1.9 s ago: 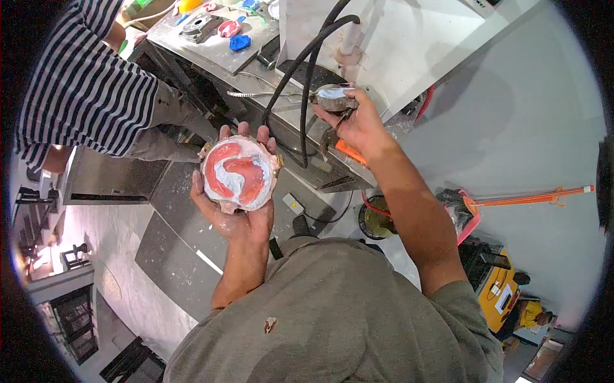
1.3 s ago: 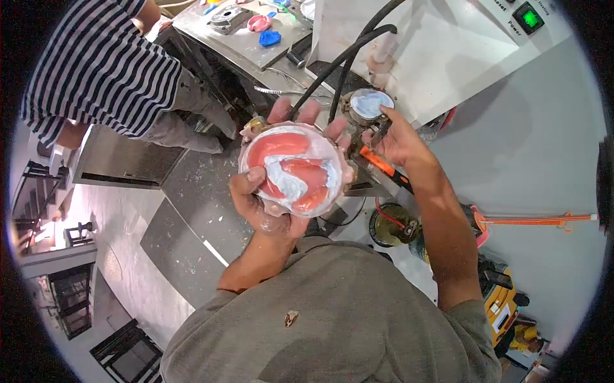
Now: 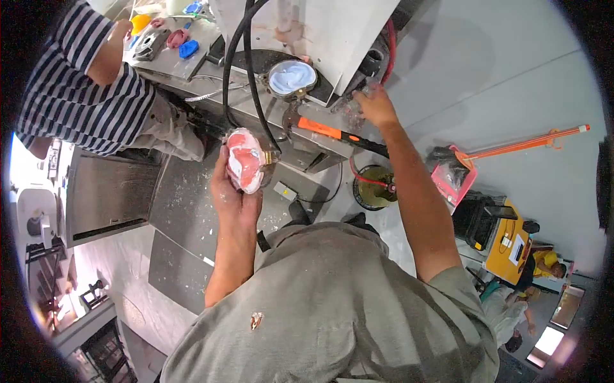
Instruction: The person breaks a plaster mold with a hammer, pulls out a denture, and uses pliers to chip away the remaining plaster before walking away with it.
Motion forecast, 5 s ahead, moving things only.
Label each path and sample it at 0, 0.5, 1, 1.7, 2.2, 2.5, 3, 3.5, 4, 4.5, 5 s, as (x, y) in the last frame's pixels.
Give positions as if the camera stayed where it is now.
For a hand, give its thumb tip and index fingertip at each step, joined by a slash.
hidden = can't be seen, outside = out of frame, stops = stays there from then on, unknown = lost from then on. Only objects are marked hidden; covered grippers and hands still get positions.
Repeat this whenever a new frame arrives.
orange-handled claw hammer: (324, 129) (319, 127) (324, 129) (428, 164) (475, 210) (466, 216) (452, 211) (456, 211) (441, 214) (460, 215) (445, 214)
metal flask ring: (249, 161) (244, 163) (242, 175) (364, 181) (458, 205) (459, 204) (440, 205) (439, 203) (439, 205) (443, 202) (443, 203)
pink denture in white plaster: (245, 161) (242, 164) (240, 175) (362, 180) (458, 204) (459, 204) (440, 205) (439, 203) (438, 205) (443, 202) (443, 203)
left hand: (224, 148)/(234, 136) (213, 156)/(222, 141) (215, 171)/(223, 155) (338, 154)/(356, 148) (460, 184)/(466, 198) (457, 187)/(464, 192) (437, 192)/(442, 197) (436, 192)/(440, 197) (436, 194)/(440, 198) (441, 191)/(445, 195) (441, 191)/(446, 195)
right hand: (356, 92)/(367, 91) (350, 145)/(344, 127) (352, 144)/(349, 128) (387, 189)/(400, 194) (470, 215)/(471, 211) (469, 222)/(467, 221) (455, 214)/(454, 217) (455, 210)/(453, 214) (444, 216)/(443, 219) (458, 213)/(457, 214) (448, 219)/(448, 219)

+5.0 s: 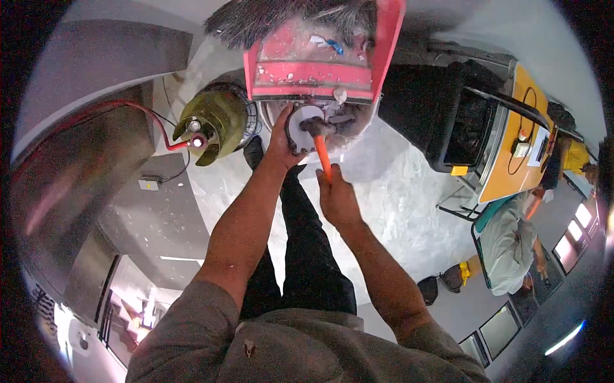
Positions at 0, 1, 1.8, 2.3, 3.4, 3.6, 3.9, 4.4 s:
orange-handled claw hammer: (322, 153) (344, 160) (339, 160) (323, 155) (351, 178) (342, 162) (349, 157) (338, 157)
left hand: (289, 102)/(313, 101) (287, 98)/(310, 103) (285, 99)/(310, 100) (285, 94)/(309, 96) (282, 95)/(308, 95) (280, 89)/(305, 88) (286, 94)/(312, 94) (288, 90)/(309, 88)
right hand: (321, 176)/(330, 170) (328, 170)/(334, 171) (322, 173)/(330, 169) (320, 170)/(326, 170) (331, 185)/(337, 179) (331, 175)/(340, 172) (334, 164)/(342, 163) (325, 169)/(335, 159)

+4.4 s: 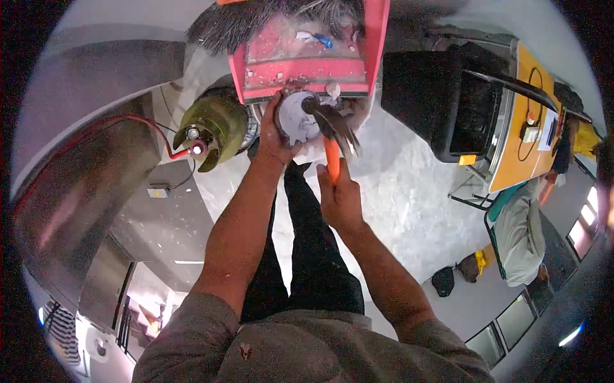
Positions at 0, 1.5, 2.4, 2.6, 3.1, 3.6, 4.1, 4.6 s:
orange-handled claw hammer: (332, 155) (369, 118) (364, 118) (373, 122) (386, 135) (402, 136) (420, 169) (419, 188)
metal flask ring: (298, 117) (338, 118) (334, 121) (351, 118) (352, 130) (362, 136) (377, 163) (369, 187)
pink denture in white plaster: (297, 117) (293, 129) (287, 125) (286, 118) (293, 124) (295, 131) (298, 146) (305, 213)
left hand: (275, 91)/(297, 87) (294, 115)/(301, 100) (288, 109)/(286, 96) (300, 115)/(296, 101) (268, 103)/(297, 95) (338, 106)/(333, 96) (242, 112)/(306, 83) (234, 163)/(349, 124)
right hand: (318, 169)/(330, 158) (333, 134)/(344, 128) (333, 130)/(345, 126) (344, 130)/(356, 135) (354, 140)/(365, 147) (373, 138)/(378, 144) (389, 168)/(395, 174) (381, 191)/(393, 198)

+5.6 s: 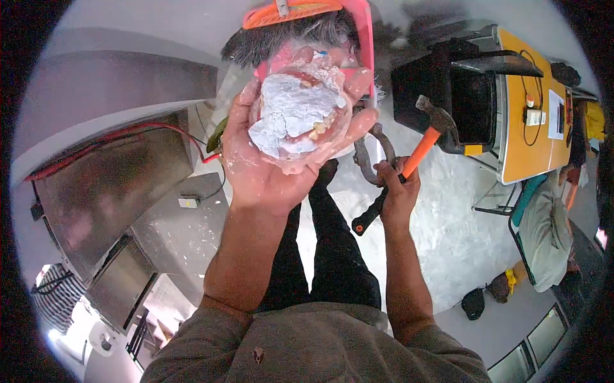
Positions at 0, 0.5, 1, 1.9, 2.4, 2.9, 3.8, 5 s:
orange-handled claw hammer: (418, 154) (429, 153) (425, 120) (403, 76) (405, 82) (393, 68) (369, 68) (161, 318)
metal flask ring: (374, 154) (380, 150) (373, 109) (353, 77) (362, 74) (345, 74) (330, 83) (156, 306)
pink denture in white plaster: (298, 114) (310, 104) (324, 109) (323, 96) (314, 96) (308, 100) (299, 115) (142, 321)
left hand: (255, 81)/(312, 49) (255, 69)/(313, 36) (286, 84)/(316, 74) (305, 85)/(310, 71) (326, 99)/(320, 81) (311, 89)/(303, 74) (319, 130)/(313, 99) (130, 317)/(133, 308)
right hand: (385, 162)/(397, 166) (391, 157)/(402, 164) (378, 120)/(397, 132) (353, 91)/(378, 96) (348, 89)/(370, 94) (343, 85)/(366, 88) (327, 94)/(343, 93) (176, 329)/(177, 324)

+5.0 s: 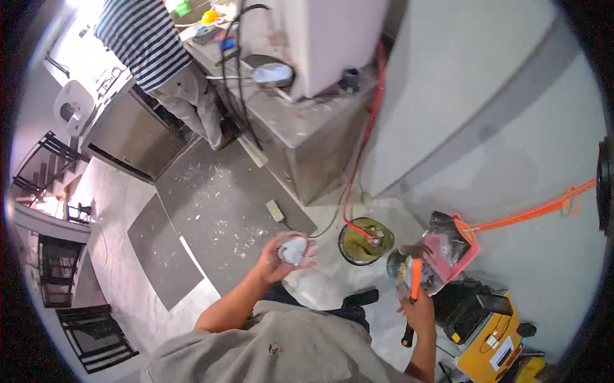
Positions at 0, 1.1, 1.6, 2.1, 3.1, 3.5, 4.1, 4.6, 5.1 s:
orange-handled claw hammer: (415, 282) (154, 77) (97, 96) (106, 83) (204, 179) hidden hidden hidden hidden
metal flask ring: (406, 275) (179, 68) (108, 84) stops
pink denture in white plaster: (293, 251) (128, 159) (100, 160) (89, 167) (136, 34) (158, 11) outside (211, 1) outside
left hand: (284, 232)/(307, 236) (118, 154)/(130, 149) (95, 160)/(100, 154) (85, 167)/(89, 162) (131, 34)/(135, 28) (152, 13)/(157, 7) outside outside outside
right hand: (400, 295)/(407, 292) (163, 74)/(161, 71) (103, 86)/(101, 87) (105, 76)/(105, 76) (194, 184)/(205, 188) (183, 20)/(192, 19) outside outside outside

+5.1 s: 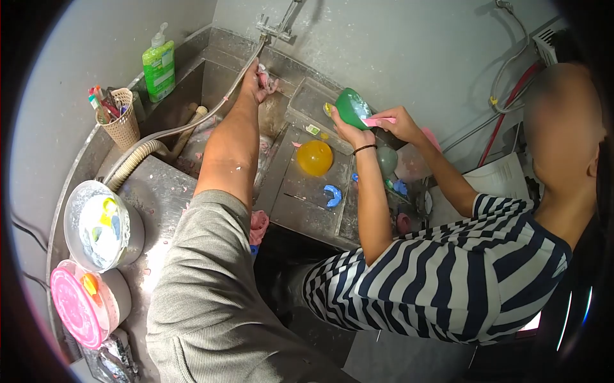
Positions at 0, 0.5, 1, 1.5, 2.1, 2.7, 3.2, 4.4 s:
pink denture in white plaster: (266, 78) (262, 80) (264, 78) (255, 82) (265, 78) (254, 79) (243, 115) hidden
left hand: (256, 58)/(264, 65) (255, 65)/(257, 65) (260, 66)/(262, 67) (249, 65)/(257, 67) (260, 65)/(263, 64) (259, 79)/(254, 70) (246, 120)/(245, 112) outside
right hand: (377, 121)/(369, 113) (371, 117)/(363, 111) (378, 119)/(370, 115) (357, 105)/(354, 95) (391, 100)/(385, 92) (376, 119)/(373, 111) (368, 129)/(361, 128) (393, 371)/(393, 369)

